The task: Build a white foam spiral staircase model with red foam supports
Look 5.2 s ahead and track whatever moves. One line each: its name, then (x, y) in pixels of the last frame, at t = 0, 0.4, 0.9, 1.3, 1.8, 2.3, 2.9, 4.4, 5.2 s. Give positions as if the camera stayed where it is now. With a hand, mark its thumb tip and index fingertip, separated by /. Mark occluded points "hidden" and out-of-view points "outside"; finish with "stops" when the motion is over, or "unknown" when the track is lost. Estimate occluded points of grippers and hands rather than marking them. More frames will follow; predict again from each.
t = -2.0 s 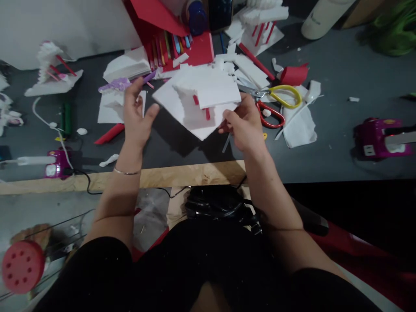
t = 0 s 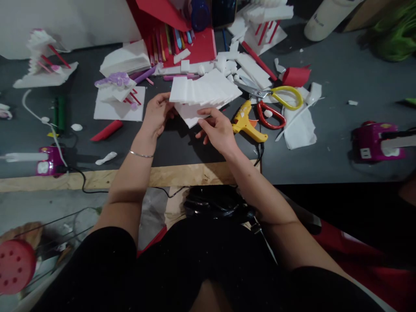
white foam spiral staircase model: (203, 95) (197, 99) (197, 103) stops
short red foam support stick: hidden hidden hidden hidden hidden hidden (186, 80) (185, 132) (186, 128)
left hand: (176, 102)/(172, 100) (171, 97)/(167, 99) (169, 114)/(168, 107) (165, 117)/(164, 113) (169, 125)/(169, 124) (175, 87)/(179, 86) (180, 86)/(182, 87) (186, 138)/(184, 138) (186, 135)/(185, 135)
right hand: (195, 120)/(194, 115) (217, 119)/(214, 116) (256, 109)/(252, 107) (270, 108)/(265, 105) (271, 106)/(269, 100) (273, 86)/(267, 86) (283, 72)/(276, 75) (214, 112)/(209, 115) (211, 122)/(197, 109)

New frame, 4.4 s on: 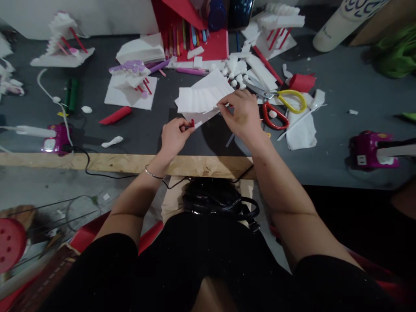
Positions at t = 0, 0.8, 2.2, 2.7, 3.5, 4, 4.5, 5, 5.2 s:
short red foam support stick: (190, 124) (192, 121) (190, 117) (187, 116) (187, 117) (183, 122) (196, 124) stops
yellow hot glue gun: (250, 115) (250, 115) (250, 115) (250, 115) (248, 117) (270, 108) (226, 142) (221, 143) (220, 144)
left hand: (191, 130)/(189, 130) (191, 127)/(190, 127) (191, 123)/(189, 123) (188, 121)/(187, 120) (189, 124)/(188, 122) (185, 128)/(185, 127) (194, 126)/(196, 126) stops
right hand: (222, 106)/(216, 109) (217, 116)/(205, 102) (237, 101)/(233, 91) (275, 102)/(272, 98) (251, 133)/(251, 115) (256, 122)/(259, 121) (214, 155)/(228, 152) (210, 156)/(231, 157) (209, 155)/(231, 156)

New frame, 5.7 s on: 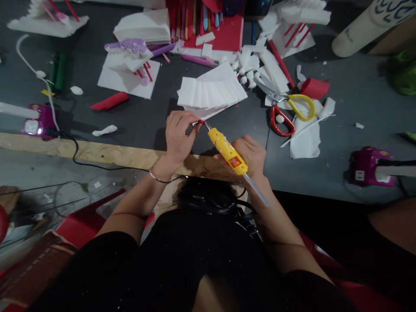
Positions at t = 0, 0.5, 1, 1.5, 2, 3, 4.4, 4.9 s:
short red foam support stick: (198, 122) (199, 122) (198, 119) (195, 111) (198, 114) (197, 115) (197, 114) (188, 115)
yellow hot glue gun: (227, 151) (225, 152) (241, 145) (228, 155) (227, 155) (227, 155) (227, 156) (235, 146)
left hand: (198, 122)/(199, 123) (197, 123)/(199, 124) (203, 123)/(198, 124) (199, 111)/(200, 125) (201, 109)/(206, 127) (198, 108)/(205, 128) (201, 109)/(201, 127) (196, 112)/(191, 126)
right hand: (212, 157)/(233, 161) (212, 156)/(231, 161) (225, 151)/(235, 153) (213, 160)/(223, 155) (210, 163)/(224, 158) (212, 159)/(228, 161) (215, 158)/(230, 162) (219, 150)/(237, 155)

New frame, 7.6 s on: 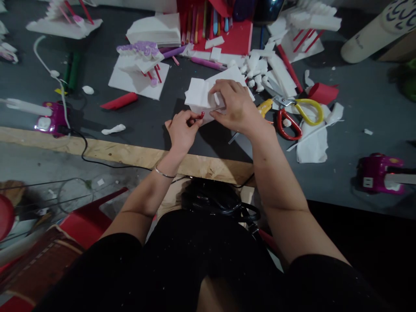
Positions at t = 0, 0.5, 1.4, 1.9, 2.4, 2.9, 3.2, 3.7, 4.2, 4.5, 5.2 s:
right hand: (203, 113)/(208, 98) (207, 114)/(204, 93) (207, 114)/(204, 95) (207, 114)/(204, 95) (209, 114)/(204, 95) (208, 114)/(205, 96) (207, 116)/(205, 96) (206, 109)/(205, 95) (207, 109)/(205, 95) (208, 108)/(205, 95) (235, 86)/(232, 75)

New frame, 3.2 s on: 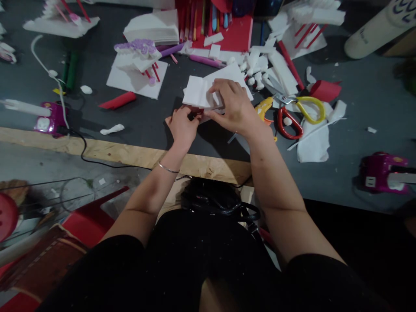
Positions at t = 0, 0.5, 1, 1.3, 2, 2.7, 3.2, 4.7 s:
white foam spiral staircase model: (213, 91) (212, 91) (212, 91) (213, 91) (214, 91) (202, 94) (193, 100) (192, 100)
short red foam support stick: (198, 112) (198, 111) (198, 111) (198, 111) (198, 113) (181, 114) (170, 117) (176, 115)
left hand: (197, 117)/(198, 115) (196, 118)/(199, 115) (195, 118)/(199, 115) (195, 118)/(199, 115) (197, 119)/(198, 116) (181, 120)/(183, 117) (171, 122)/(174, 118) (156, 113)/(163, 122)
right hand: (206, 115)/(204, 95) (205, 108)/(203, 94) (206, 108)/(203, 94) (206, 107)/(204, 93) (233, 84)/(231, 73) (242, 103)/(233, 100) (231, 114)/(225, 113) (228, 56)/(220, 60)

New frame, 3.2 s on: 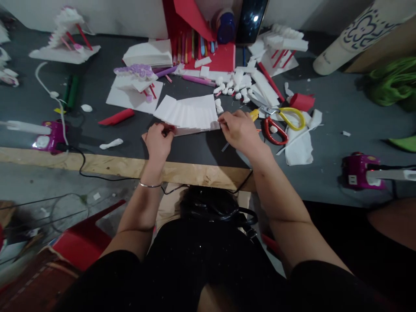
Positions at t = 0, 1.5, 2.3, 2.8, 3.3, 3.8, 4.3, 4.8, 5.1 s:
small pink stick piece: (168, 78) (168, 78) (188, 78) (200, 119) (208, 140) (208, 143) (217, 144) (222, 147) (223, 148)
left hand: (169, 135)/(172, 131) (155, 127)/(162, 135) (153, 126)/(160, 135) (198, 130)/(199, 124) (211, 138)/(212, 140) (211, 138)/(214, 140) (215, 142)/(217, 143) (211, 148)/(215, 153) (212, 149)/(214, 154)
right hand: (224, 125)/(218, 124) (217, 77)/(211, 80) (190, 85)/(193, 85) (204, 126)/(202, 125) (205, 146)/(208, 147) (206, 146)/(211, 149) (217, 149)/(216, 147) (222, 153)/(222, 154) (224, 153)/(223, 154)

